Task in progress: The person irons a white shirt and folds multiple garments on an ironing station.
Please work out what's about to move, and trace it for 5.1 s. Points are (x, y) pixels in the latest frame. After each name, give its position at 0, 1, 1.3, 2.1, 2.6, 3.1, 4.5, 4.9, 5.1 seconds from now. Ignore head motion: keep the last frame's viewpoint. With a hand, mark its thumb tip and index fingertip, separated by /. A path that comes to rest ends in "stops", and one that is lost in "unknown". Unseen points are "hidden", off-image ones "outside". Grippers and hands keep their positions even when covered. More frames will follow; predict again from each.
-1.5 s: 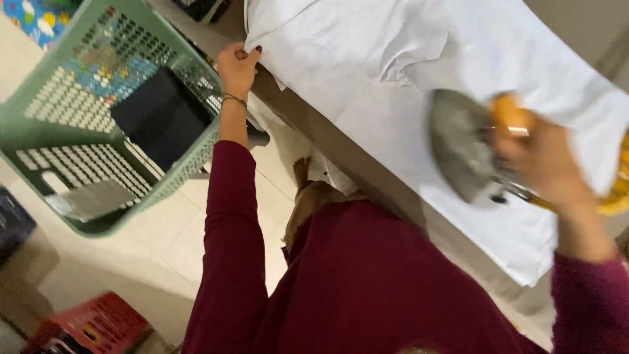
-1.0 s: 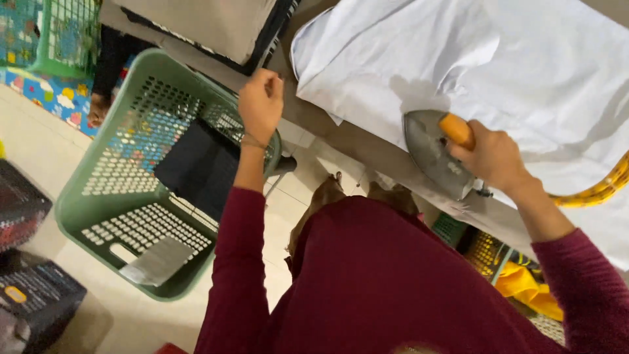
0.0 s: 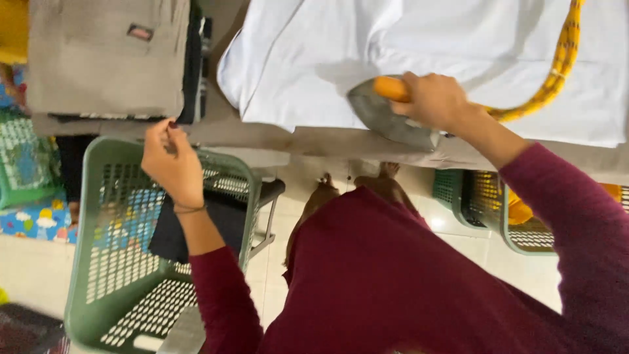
steam iron with orange handle: (393, 113) (611, 92) (614, 104) outside hidden hidden hidden hidden hidden
white shirt: (432, 54) (432, 54) (432, 54) (432, 54) (412, 57) (461, 31) (420, 75) (433, 76) (433, 76)
left hand: (171, 127)/(174, 120) (345, 131)/(347, 125) (359, 132)/(359, 127) outside outside (340, 41)/(351, 26) (273, 64)/(278, 43) (291, 136)/(307, 108) (299, 127)/(316, 107)
right hand: (392, 104)/(408, 90) (591, 69)/(610, 67) (589, 89)/(601, 88) outside unknown

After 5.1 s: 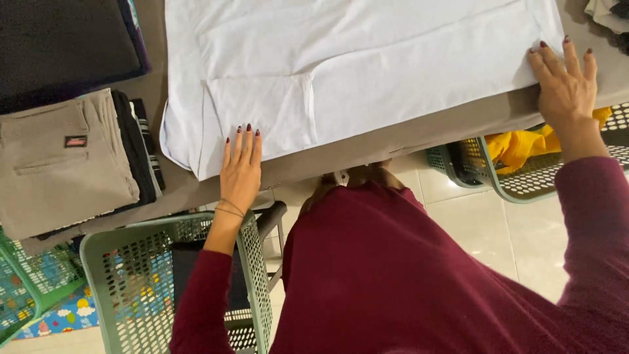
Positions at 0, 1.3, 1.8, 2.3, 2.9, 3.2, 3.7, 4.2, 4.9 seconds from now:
steam iron with orange handle: hidden outside outside outside (270, 138) (240, 112) (230, 173) (236, 107) (385, 62)
white shirt: (359, 69) (347, 22) (341, 27) (319, 61) (326, 61) stops
left hand: (251, 159)/(259, 136) (163, 48)/(165, 56) (247, 89)/(222, 77) (218, 162)/(211, 160) (125, 263)/(91, 267) (87, 274)/(49, 282) (64, 314)/(25, 326) (68, 307)/(46, 306) (111, 198)/(98, 185)
right hand: (548, 89)/(531, 51) outside unknown

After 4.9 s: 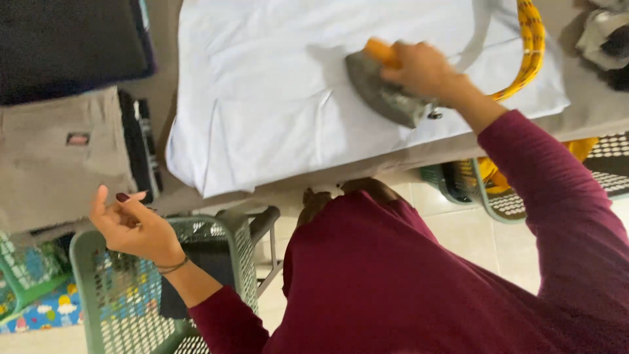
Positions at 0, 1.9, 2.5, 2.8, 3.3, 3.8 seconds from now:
white shirt: (339, 84) (369, 68) (362, 105) (368, 106) (361, 113) (373, 121)
left hand: (115, 201)/(104, 189) (201, 5)/outside (177, 131)/(178, 124) (181, 102)/(174, 98) (176, 104)/(168, 97) (262, 106)/(244, 85)
right hand: (385, 71)/(400, 63) outside (488, 95)/(494, 66) (460, 101)/(466, 76) (460, 92)/(478, 73) (486, 42)/(497, 19)

